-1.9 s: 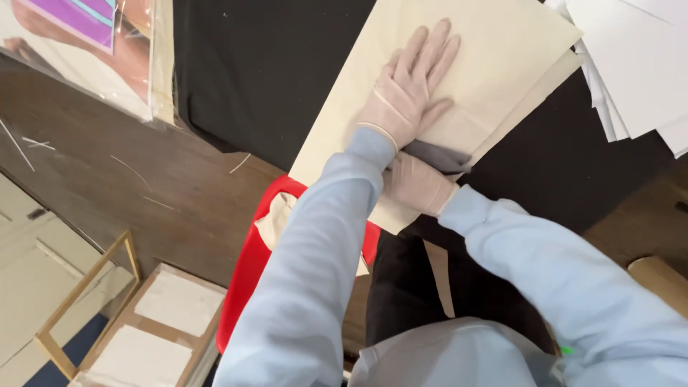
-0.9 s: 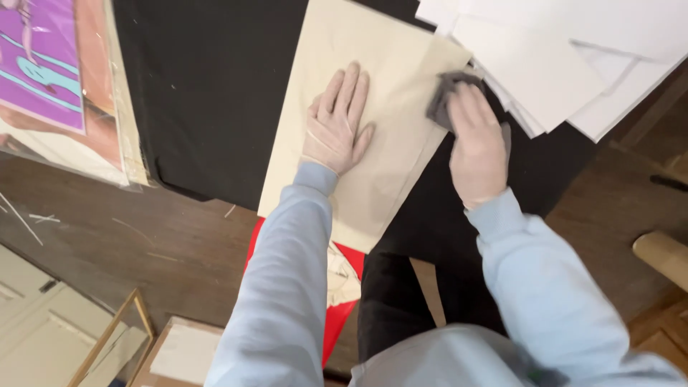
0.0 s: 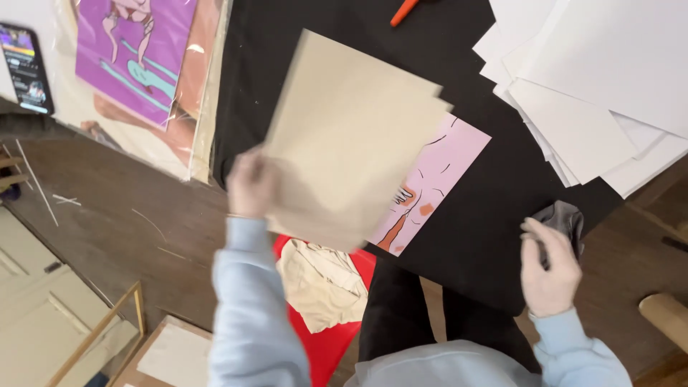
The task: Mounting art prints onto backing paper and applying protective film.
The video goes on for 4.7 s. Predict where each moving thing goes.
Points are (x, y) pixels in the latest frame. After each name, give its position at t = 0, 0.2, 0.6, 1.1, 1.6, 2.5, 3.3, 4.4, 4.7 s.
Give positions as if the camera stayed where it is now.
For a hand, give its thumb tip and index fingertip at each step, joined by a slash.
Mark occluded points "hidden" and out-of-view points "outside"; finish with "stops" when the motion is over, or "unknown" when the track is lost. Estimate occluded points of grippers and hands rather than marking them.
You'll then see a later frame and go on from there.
beige paper sheets: (349, 140) (274, 93) (306, 94) (298, 78) (266, 97) stops
orange and pink art print: (432, 181) (432, 181) (432, 181) (432, 181) (445, 157) (294, 282) (190, 319) (139, 337) (138, 386)
left hand: (271, 164)/(263, 147) (198, 112)/(188, 87) (261, 127)/(240, 98) (331, 162)/(317, 126) (363, 175)/(352, 145) (280, 223)/(280, 187) (251, 239)/(249, 201) (252, 257)/(243, 219) (254, 266)/(247, 228)
right hand: (527, 239)/(528, 223) (473, 238)/(472, 217) (452, 239)/(458, 215) (450, 235)/(455, 212) (446, 231)/(451, 209) (448, 221)/(446, 187) (412, 211)/(409, 172) (412, 242)/(416, 200) (416, 260)/(419, 214)

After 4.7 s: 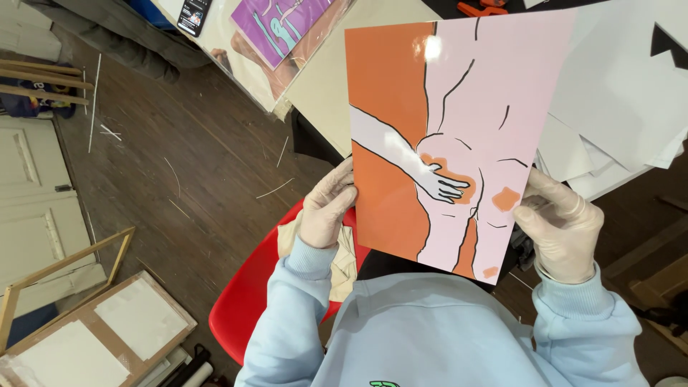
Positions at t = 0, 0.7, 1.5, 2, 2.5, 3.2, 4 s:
orange and pink art print: (451, 148) (451, 176) outside outside outside outside outside
left hand: (352, 192)/(353, 160) (358, 222)/(358, 182) (313, 110)/(328, 99) (276, 131)/(284, 125) outside outside outside
right hand: (513, 209)/(529, 170) (524, 225)/(535, 185) outside outside outside outside outside

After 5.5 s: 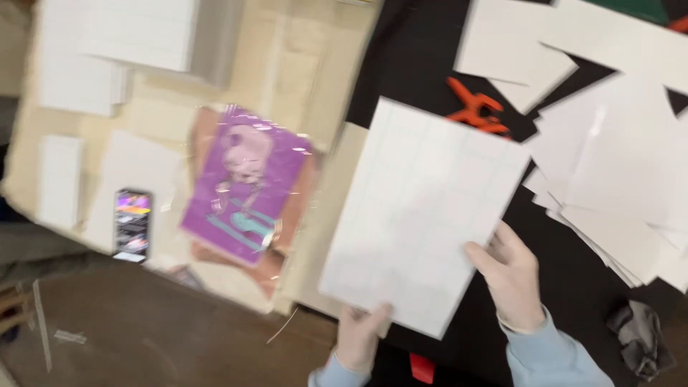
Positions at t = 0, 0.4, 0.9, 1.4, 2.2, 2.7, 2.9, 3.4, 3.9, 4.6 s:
white grid-lined backing board: (424, 215) (481, 294) (476, 302) (468, 296) (465, 298) (464, 299) (464, 299) (465, 299) (465, 300) (469, 307)
left hand: (383, 303)/(378, 279) (446, 346)/(440, 310) (448, 347)/(447, 325) (425, 362)/(431, 351) (428, 351)/(449, 332) (429, 351)/(449, 333) (429, 351)/(450, 333) (428, 350)/(451, 333) (426, 350)/(451, 334) (407, 334)/(429, 324)
right hand: (469, 244)/(469, 210) (527, 314)/(531, 291) (480, 364)/(496, 345) (458, 366)/(470, 348) (449, 359)/(458, 346) (455, 363)/(462, 348) (457, 362)/(463, 349) (461, 368)/(468, 349) (464, 369)/(468, 351) (461, 369)/(476, 351)

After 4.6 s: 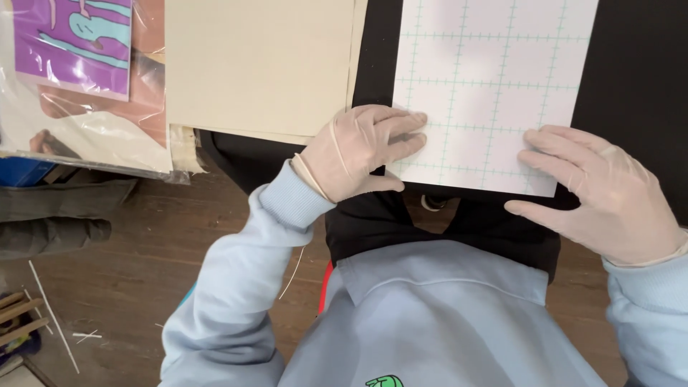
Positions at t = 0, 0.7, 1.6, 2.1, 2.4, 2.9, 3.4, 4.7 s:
left hand: (395, 182)/(421, 133) (420, 186)/(424, 136) (464, 205)/(470, 163) (466, 200)/(470, 167) (463, 195)/(475, 157) (460, 193)/(477, 151) (461, 190)/(475, 151) (455, 195)/(475, 151)
right hand: (516, 205)/(531, 152) (513, 197)/(537, 153) (490, 196)/(491, 144) (493, 197)/(493, 150) (496, 200)/(500, 148) (501, 193)/(497, 154) (516, 179)/(507, 155) (505, 188)/(509, 174)

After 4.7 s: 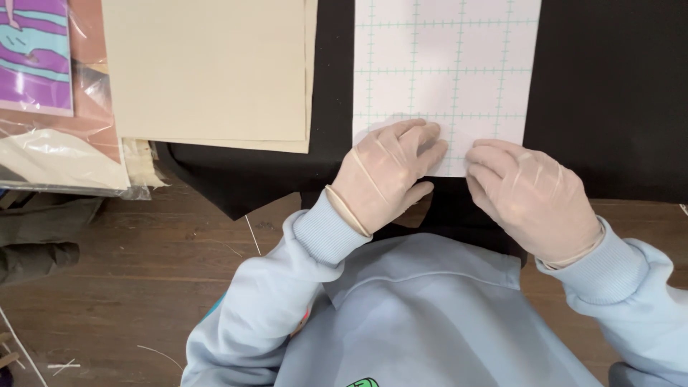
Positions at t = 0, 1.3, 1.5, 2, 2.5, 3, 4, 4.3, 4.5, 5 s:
left hand: (426, 188)/(440, 142) (427, 172)/(431, 138) (411, 172)/(417, 142) (410, 162)/(417, 142) (390, 174)/(395, 143) (385, 158)/(394, 138) (445, 232)/(439, 174) (446, 226)/(435, 166) (448, 226)/(435, 165) (439, 223)/(435, 165)
right hand: (473, 177)/(476, 163) (483, 169)/(485, 160) (483, 169)/(486, 160) (480, 171)/(484, 160) (486, 166)/(487, 158) (482, 166)/(483, 157) (478, 163)/(482, 157) (479, 167)/(482, 160) (475, 194)/(477, 171) (438, 224)/(454, 170)

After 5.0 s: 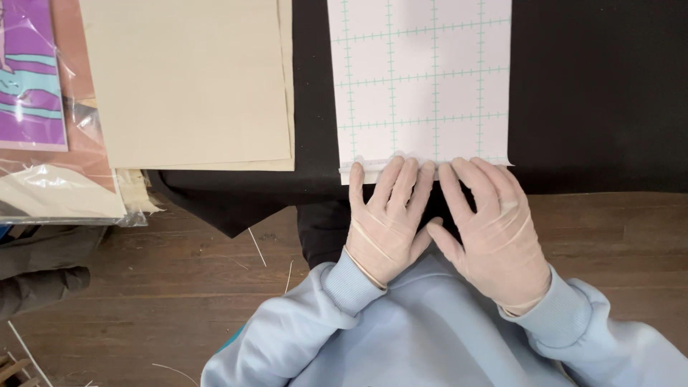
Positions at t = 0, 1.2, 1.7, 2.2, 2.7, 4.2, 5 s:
left hand: (434, 222)/(426, 165) (436, 220)/(422, 163) (430, 221)/(415, 163) (430, 223)/(411, 162) (428, 221)/(413, 162) (429, 221)/(414, 163) (390, 212)/(369, 155)
right hand: (433, 224)/(444, 170) (424, 230)/(439, 171) (423, 230)/(440, 168) (421, 231)/(440, 167) (438, 236)/(446, 172) (484, 214)/(487, 174) (439, 212)/(429, 170)

